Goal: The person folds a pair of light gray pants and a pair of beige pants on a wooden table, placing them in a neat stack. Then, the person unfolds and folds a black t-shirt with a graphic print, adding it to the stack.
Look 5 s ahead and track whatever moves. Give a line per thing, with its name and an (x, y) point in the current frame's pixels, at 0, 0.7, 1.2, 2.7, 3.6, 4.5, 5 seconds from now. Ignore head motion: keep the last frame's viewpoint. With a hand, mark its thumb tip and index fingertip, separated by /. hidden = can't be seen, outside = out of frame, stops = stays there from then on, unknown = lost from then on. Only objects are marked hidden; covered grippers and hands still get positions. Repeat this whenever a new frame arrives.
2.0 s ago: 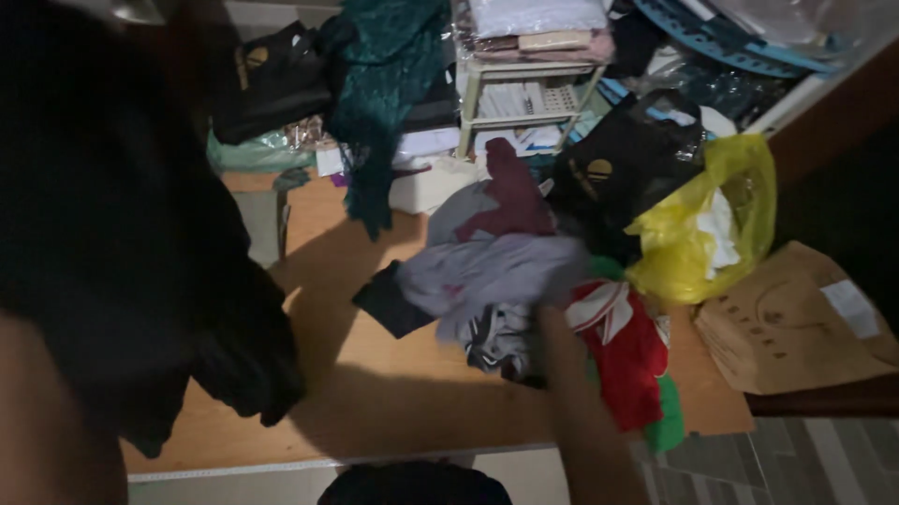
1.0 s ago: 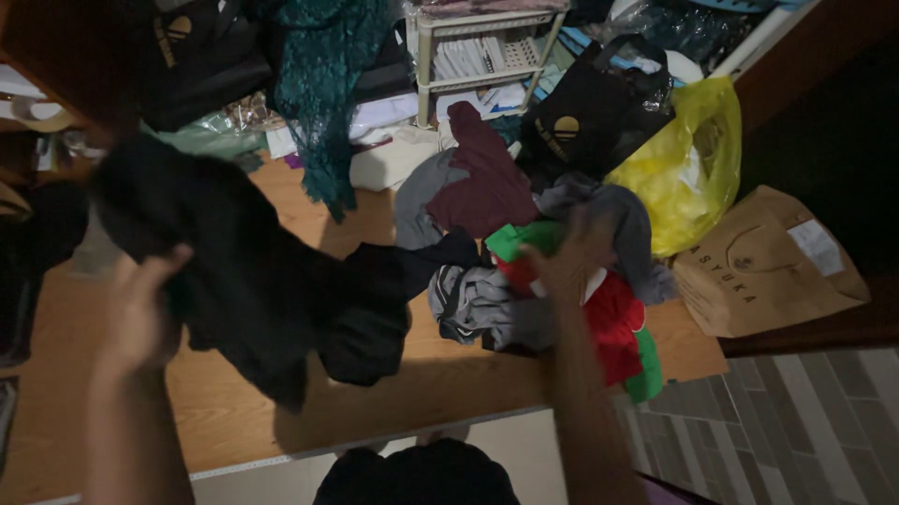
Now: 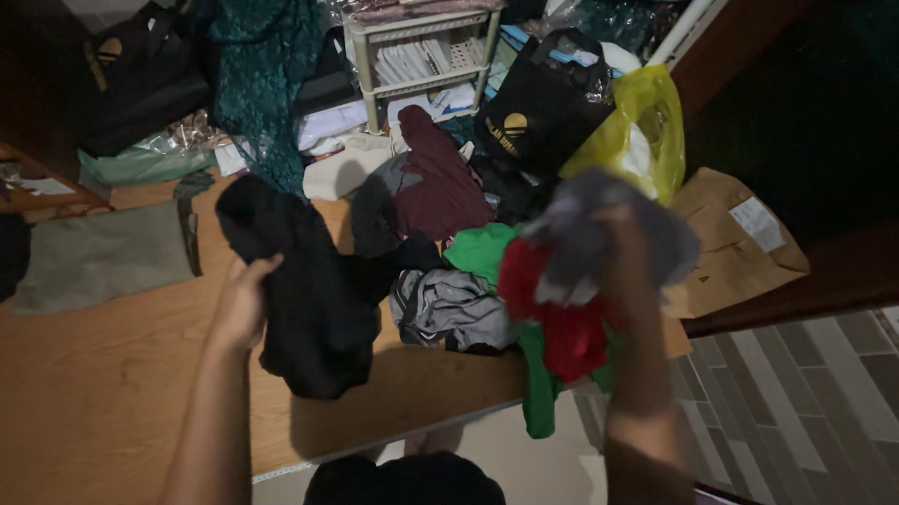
black t-shirt with graphic print: (306, 295) (316, 307) (343, 320) (350, 317) (391, 260) (319, 247) (427, 186)
plain blue-gray garment: (604, 231) (529, 298) (535, 318) (535, 318) (535, 318) (503, 369) (538, 221)
red garment with white trim: (559, 316) (552, 357) (552, 357) (552, 357) (546, 314) (543, 311) (605, 175)
bright green garment: (485, 252) (485, 252) (485, 252) (482, 282) (605, 158) (541, 234) (541, 234)
shiny black garment: (508, 185) (508, 185) (532, 194) (473, 215) stops
left hand: (276, 259)/(282, 232) (301, 287)/(306, 262) (337, 314)/(341, 294) (355, 302)/(357, 281) (366, 240)/(367, 230) (265, 224)/(273, 206) (386, 142)/(417, 143)
right hand: (614, 230)/(598, 229) (506, 264)/(519, 246) (497, 231)/(526, 201) (528, 242)/(538, 223) (688, 99)/(697, 97) (534, 364)/(539, 336) (577, 225)/(582, 192)

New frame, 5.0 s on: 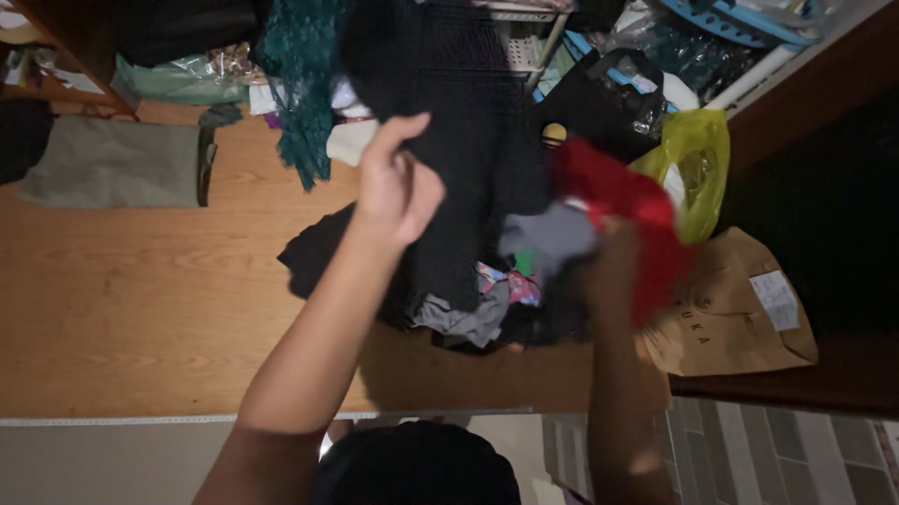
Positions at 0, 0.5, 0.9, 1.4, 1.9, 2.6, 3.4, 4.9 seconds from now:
black t-shirt with graphic print: (442, 168) (425, 191) (362, 216) (353, 238) (320, 265) (264, 271) (37, 357) (77, 312)
plain blue-gray garment: (548, 238) (557, 314) stops
red garment with white trim: (625, 210) (543, 249) stops
gray garment with black and white stripes: (464, 316) (454, 317) (484, 287) (537, 244) (444, 277) stops
plain black cloth: hidden hidden hidden hidden hidden hidden (374, 247) (481, 214)
left hand: (415, 115)/(444, 124) (381, 153)/(405, 114) (310, 174)/(324, 117) (277, 199)/(311, 135) (259, 223)/(258, 174) (153, 259)/(148, 226) outside outside
right hand: (585, 253)/(599, 222) (440, 327)/(456, 289) (525, 276)/(524, 253) (582, 234)/(600, 202) (337, 196)/(341, 188) (311, 186)/(310, 179) (392, 240)/(384, 228) (130, 328)/(138, 281)

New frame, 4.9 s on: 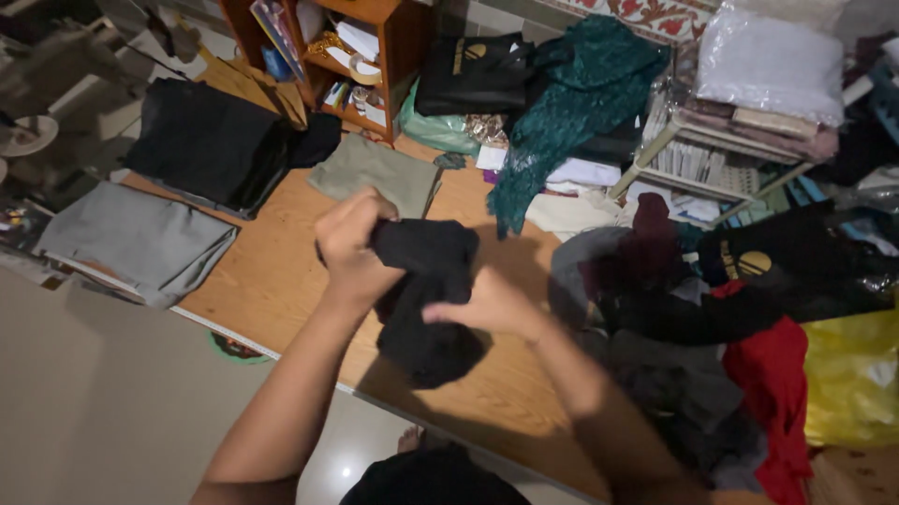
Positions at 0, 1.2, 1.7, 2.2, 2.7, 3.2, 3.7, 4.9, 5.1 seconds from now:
black t-shirt with graphic print: (426, 295) (451, 303) (459, 255) (440, 275) (442, 252) (425, 270) (495, 280) (405, 314) (412, 319)
left hand: (414, 224)/(391, 224) (465, 265)/(440, 265) (423, 275)/(414, 241) (447, 309)/(449, 274) (370, 222)/(375, 212) (501, 335)/(504, 330) (457, 273)/(432, 236) (368, 235)/(370, 239) (389, 241)/(393, 249)
right hand: (432, 317)/(441, 282) (487, 290)/(498, 262) (507, 270)/(493, 255) (483, 291)/(477, 288) (520, 261)/(523, 249) (463, 315)/(466, 291) (522, 269)/(515, 244) (458, 316)/(483, 265) (448, 299)/(455, 284)

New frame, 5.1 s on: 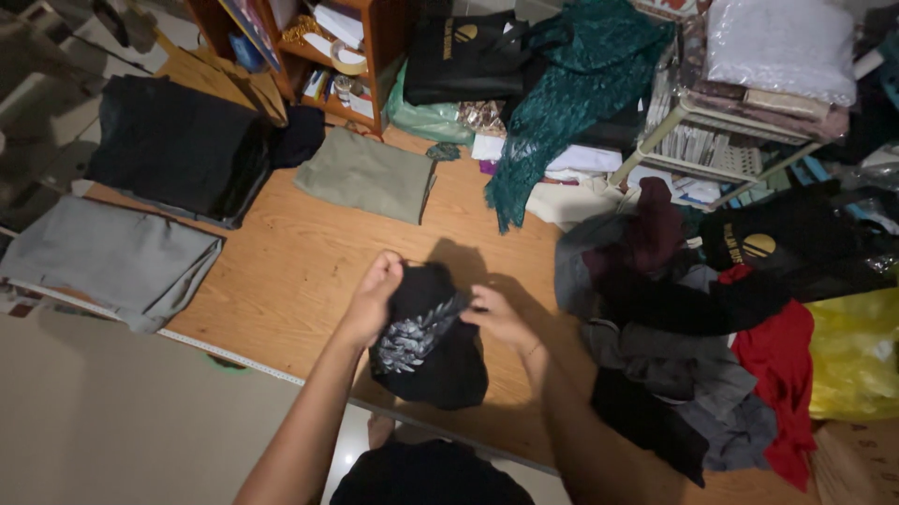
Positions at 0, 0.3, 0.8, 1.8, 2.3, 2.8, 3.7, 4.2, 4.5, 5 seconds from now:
black t-shirt with graphic print: (428, 337) (451, 333) (445, 332) (464, 324) (452, 323) (433, 295) (462, 316) (462, 334) (453, 312) (472, 336)
left hand: (400, 261)/(405, 269) (413, 298)/(418, 289) (438, 314)/(447, 294) (399, 274)/(378, 228) (489, 342)/(464, 295) (421, 240)/(421, 235) (443, 331)/(429, 318) (427, 288)/(421, 304) (461, 299)/(453, 299) (487, 367)/(503, 341)
right hand: (461, 310)/(466, 291) (480, 288)/(469, 280) (489, 277)/(491, 273) (516, 277)/(523, 274) (484, 294)/(483, 278) (442, 331)/(438, 283) (493, 276)/(476, 262) (484, 314)/(471, 315) (477, 320)/(470, 309) (456, 295)/(480, 308)

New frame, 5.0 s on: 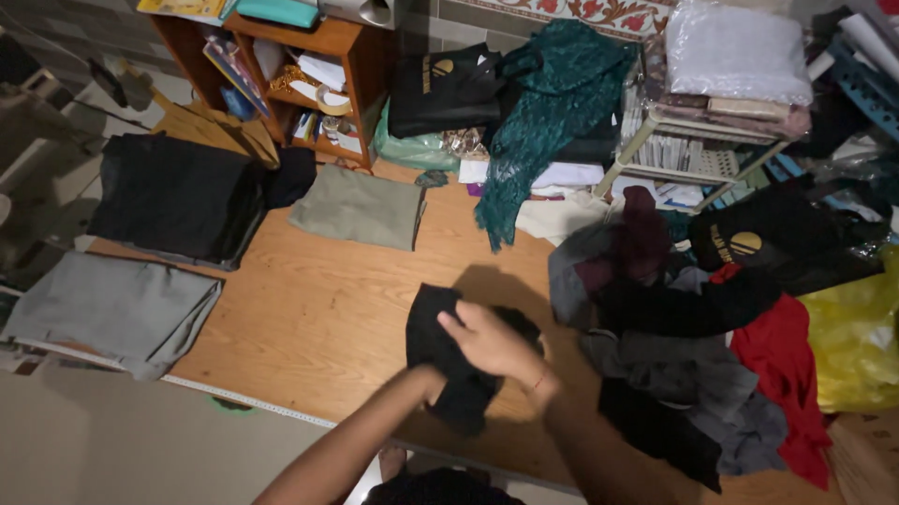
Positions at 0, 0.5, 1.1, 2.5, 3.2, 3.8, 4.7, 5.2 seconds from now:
black t-shirt with graphic print: (461, 358) (450, 310) (454, 338) (461, 305) (452, 346) (417, 318) (351, 284) (360, 215)
left hand: (479, 388)/(493, 360) (349, 268)/(351, 275) (436, 333)/(428, 280) (396, 307)/(404, 298) (420, 326)/(441, 321) (278, 259)/(273, 251) (117, 218)/(90, 164) (48, 197)/(32, 178)
right hand: (441, 318)/(466, 328) (535, 271)/(526, 278) (454, 333)/(460, 301) (495, 260)/(491, 225) (480, 297)/(491, 295) (500, 273)/(492, 283) (515, 248)/(534, 233) (577, 203)/(584, 190)

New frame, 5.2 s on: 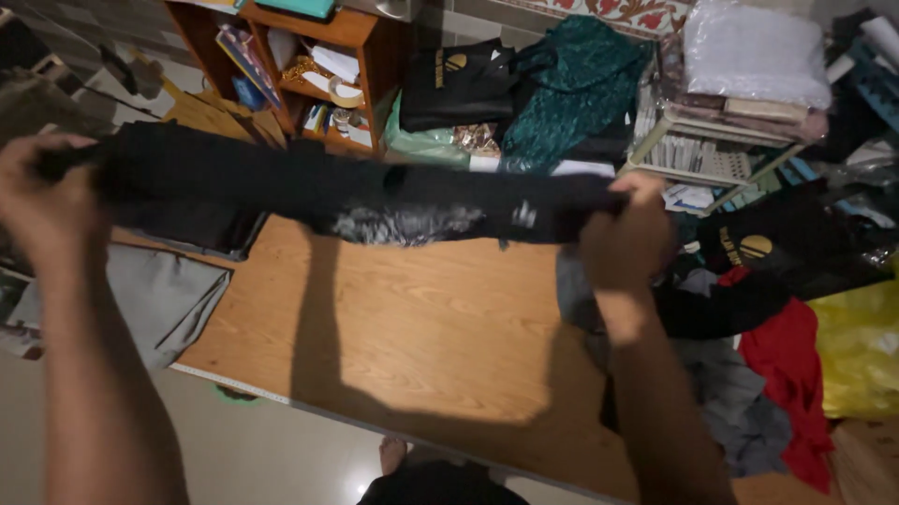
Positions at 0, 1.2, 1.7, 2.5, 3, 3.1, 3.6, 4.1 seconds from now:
black t-shirt with graphic print: (379, 199) (459, 304) (458, 311) (438, 305) (439, 309) (444, 313) (433, 312) (436, 312)
left hand: (86, 170)/(73, 151) (419, 322)/(382, 273) (359, 340)/(341, 354) (333, 338)/(332, 347) (362, 365)/(332, 299) (366, 344)/(341, 292) (360, 322)/(326, 269) (360, 350)/(341, 331)
right hand: (595, 195)/(603, 182) (480, 345)/(518, 298) (495, 430)/(490, 417) (423, 337)/(456, 289) (375, 395)/(392, 352) (360, 412)/(376, 369) (387, 375)/(398, 343) (438, 389)/(460, 386)

